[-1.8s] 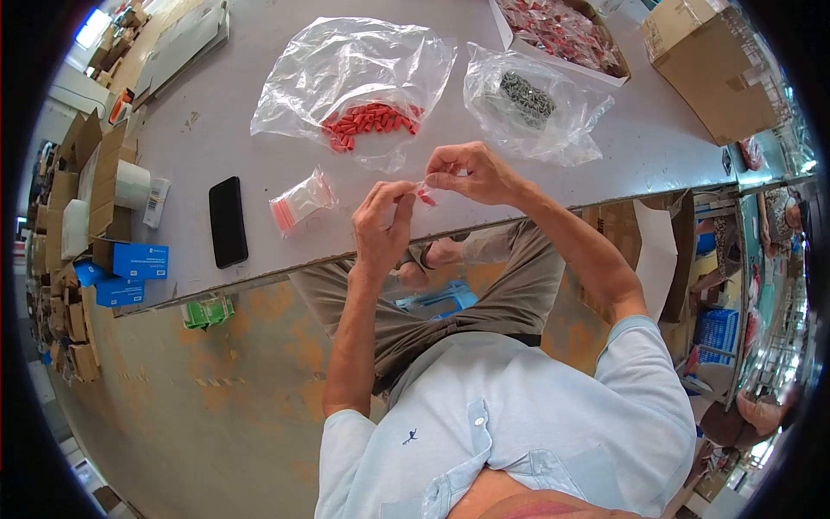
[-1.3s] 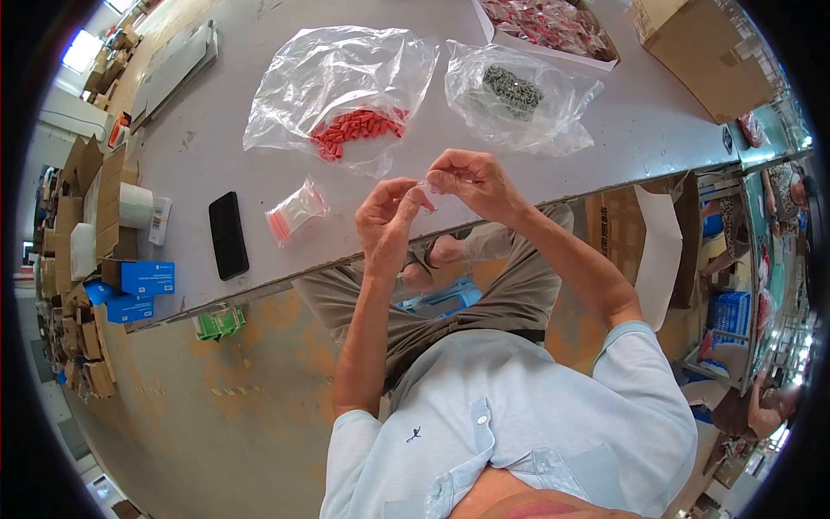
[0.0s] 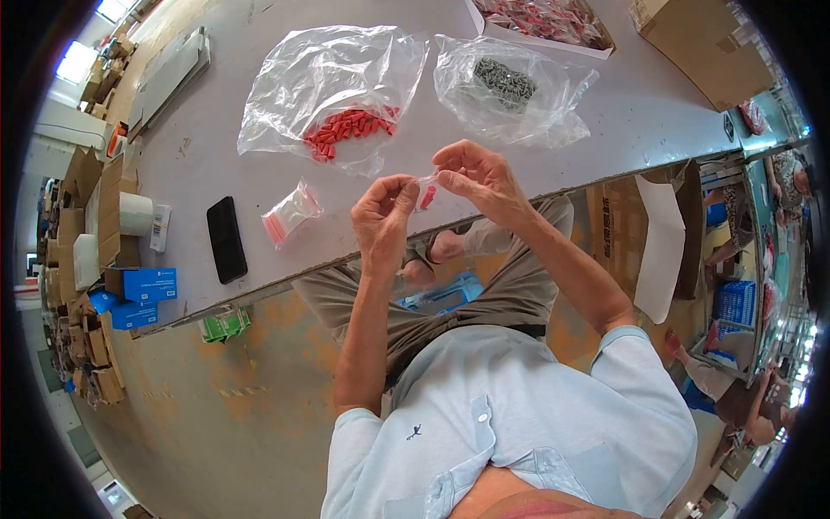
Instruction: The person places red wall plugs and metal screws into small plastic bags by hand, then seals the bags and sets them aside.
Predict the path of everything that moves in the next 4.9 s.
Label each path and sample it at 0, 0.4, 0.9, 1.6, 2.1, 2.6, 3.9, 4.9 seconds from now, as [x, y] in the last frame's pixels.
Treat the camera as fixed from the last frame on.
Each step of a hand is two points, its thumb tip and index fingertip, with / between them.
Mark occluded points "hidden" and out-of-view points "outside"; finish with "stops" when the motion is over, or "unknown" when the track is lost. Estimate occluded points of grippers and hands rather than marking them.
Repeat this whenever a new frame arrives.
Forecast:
small clear zip bag with red plugs: [428, 192] [429, 190] [430, 194] [432, 199] [433, 202] [429, 201] [437, 207] [440, 209]
left hand: [416, 186]/[415, 180] [417, 182]/[417, 175] [422, 186]/[423, 182] [422, 185]/[423, 184] [427, 188]/[426, 186] [418, 189]/[417, 187] [434, 192]/[432, 188] [430, 192]/[430, 194]
right hand: [443, 172]/[438, 163] [438, 176]/[436, 177] [438, 180]/[434, 176] [438, 183]/[436, 179] [439, 186]/[437, 183] [441, 187]/[439, 182] [446, 193]/[443, 192] [452, 202]/[449, 200]

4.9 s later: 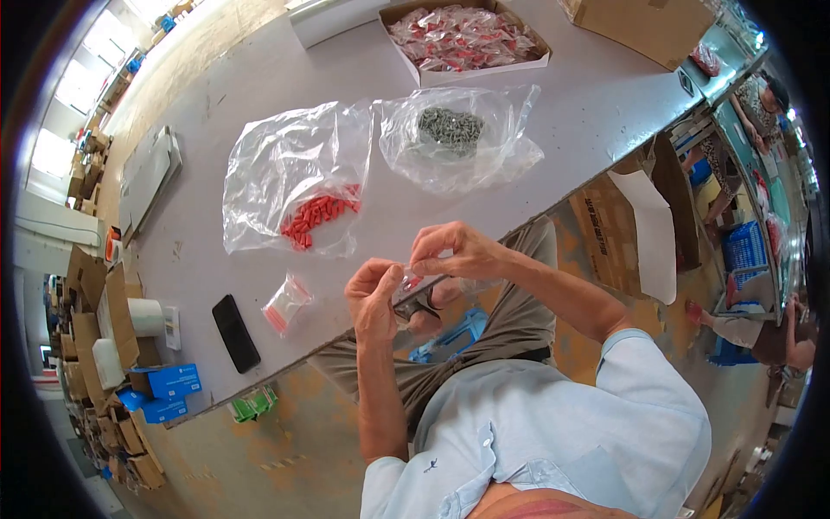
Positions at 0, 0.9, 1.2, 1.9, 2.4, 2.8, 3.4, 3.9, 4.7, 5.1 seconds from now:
small clear zip bag with red plugs: [409, 280] [431, 284] [455, 253] hidden hidden hidden hidden hidden hidden hidden
small clear zip bag: hidden hidden hidden hidden hidden [289, 303] [304, 273] [341, 267] [375, 244] [384, 240]
left hand: [397, 267]/[397, 269] [408, 264]/[410, 269] [359, 259]/[361, 265] [377, 288]/[369, 298] [275, 322]/[270, 317] [277, 323]/[272, 317] [276, 319]/[269, 315] [332, 282]/[334, 274] [373, 252]/[372, 260] [387, 248]/[379, 260]
right hand: [417, 272]/[415, 270] [449, 285]/[448, 287] [456, 243]/[457, 246] [390, 248]/[387, 248] [301, 289]/[296, 284] [292, 300]/[298, 290] [309, 274]/[312, 272] [354, 260]/[357, 258] [393, 259]/[399, 247] [398, 258]/[405, 251]

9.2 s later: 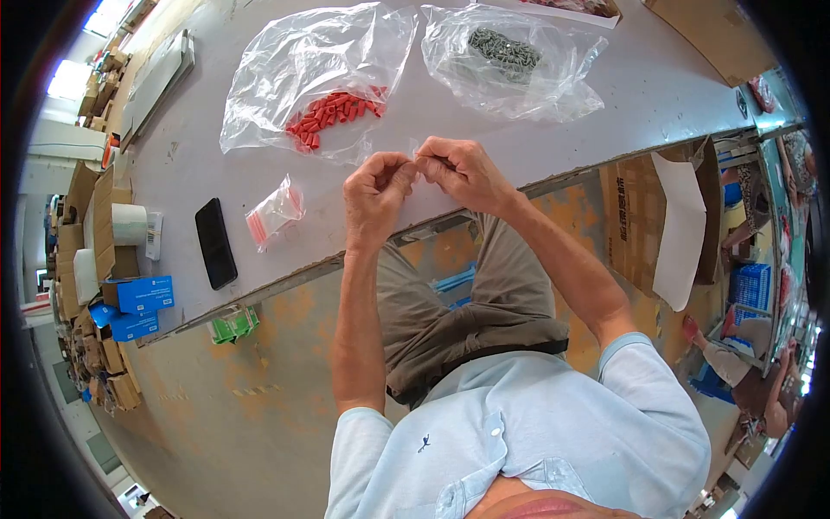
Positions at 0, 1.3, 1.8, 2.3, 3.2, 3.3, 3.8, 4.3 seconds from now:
left hand: [412, 166]/[413, 164] [402, 164]/[402, 164] [402, 164]/[401, 162] [400, 166]/[398, 165] [391, 166]/[392, 167] [388, 161]/[392, 162] [413, 180]/[413, 167] [414, 171]/[412, 163]
right hand: [424, 161]/[422, 168] [408, 161]/[412, 168] [409, 159]/[412, 164] [410, 159]/[413, 166] [421, 169]/[424, 177] [419, 162]/[422, 173] [426, 157]/[432, 165] [516, 47]/[511, 40]

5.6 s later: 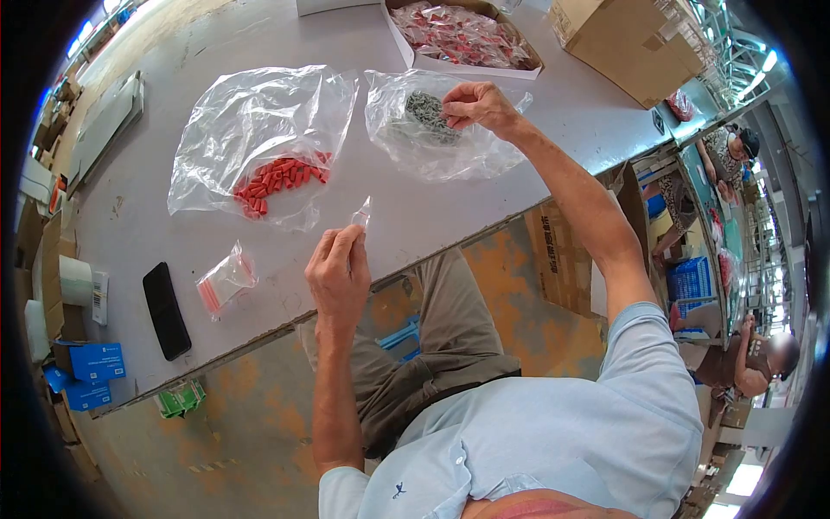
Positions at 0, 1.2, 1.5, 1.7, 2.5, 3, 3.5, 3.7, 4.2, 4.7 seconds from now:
small clear zip bag: [361, 217] [360, 216] [360, 216] [361, 215] [356, 215] [351, 220] [328, 239] [325, 240] [302, 236] [316, 239]
pinch of metal screws: hidden [446, 112] [449, 101] [448, 94] [358, 205] hidden hidden hidden hidden hidden
red wall plug: hidden hidden hidden hidden hidden hidden hidden hidden [280, 195] [313, 232]
left hand: [358, 235]/[357, 228] [358, 235]/[357, 228] [358, 236]/[357, 228] [358, 235]/[356, 227] [356, 229]/[355, 220] [347, 236]/[347, 226] [329, 254]/[327, 244] [327, 256]/[326, 245] [319, 260]/[313, 250] [319, 250]/[316, 240]
right hand: [446, 107]/[443, 104] [445, 107]/[446, 112] [449, 96]/[446, 101] [453, 89]/[449, 95] [361, 201]/[357, 198] [359, 206]/[349, 202] [285, 199]/[275, 191] [267, 210]/[260, 203] [282, 193]/[280, 194] [322, 232]/[317, 232]

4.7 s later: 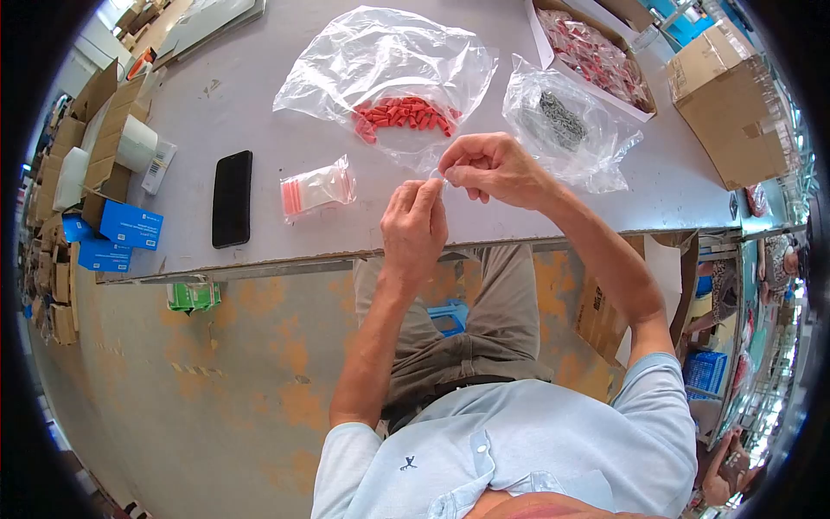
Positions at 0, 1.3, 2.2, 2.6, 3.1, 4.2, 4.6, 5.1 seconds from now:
small clear zip bag: [437, 180] [438, 179] [452, 190] stops
left hand: [434, 191]/[437, 180] [434, 189]/[435, 180] [434, 187]/[430, 165] [441, 184]/[441, 174] [449, 184]/[446, 179] [445, 191]/[443, 189] [438, 185]/[438, 182] [437, 183]/[435, 178]
right hand: [452, 174]/[444, 173] [427, 137]/[426, 135] [465, 179]/[461, 177] [464, 176]/[458, 178] [465, 178]/[457, 181] [467, 182]/[463, 182] stops

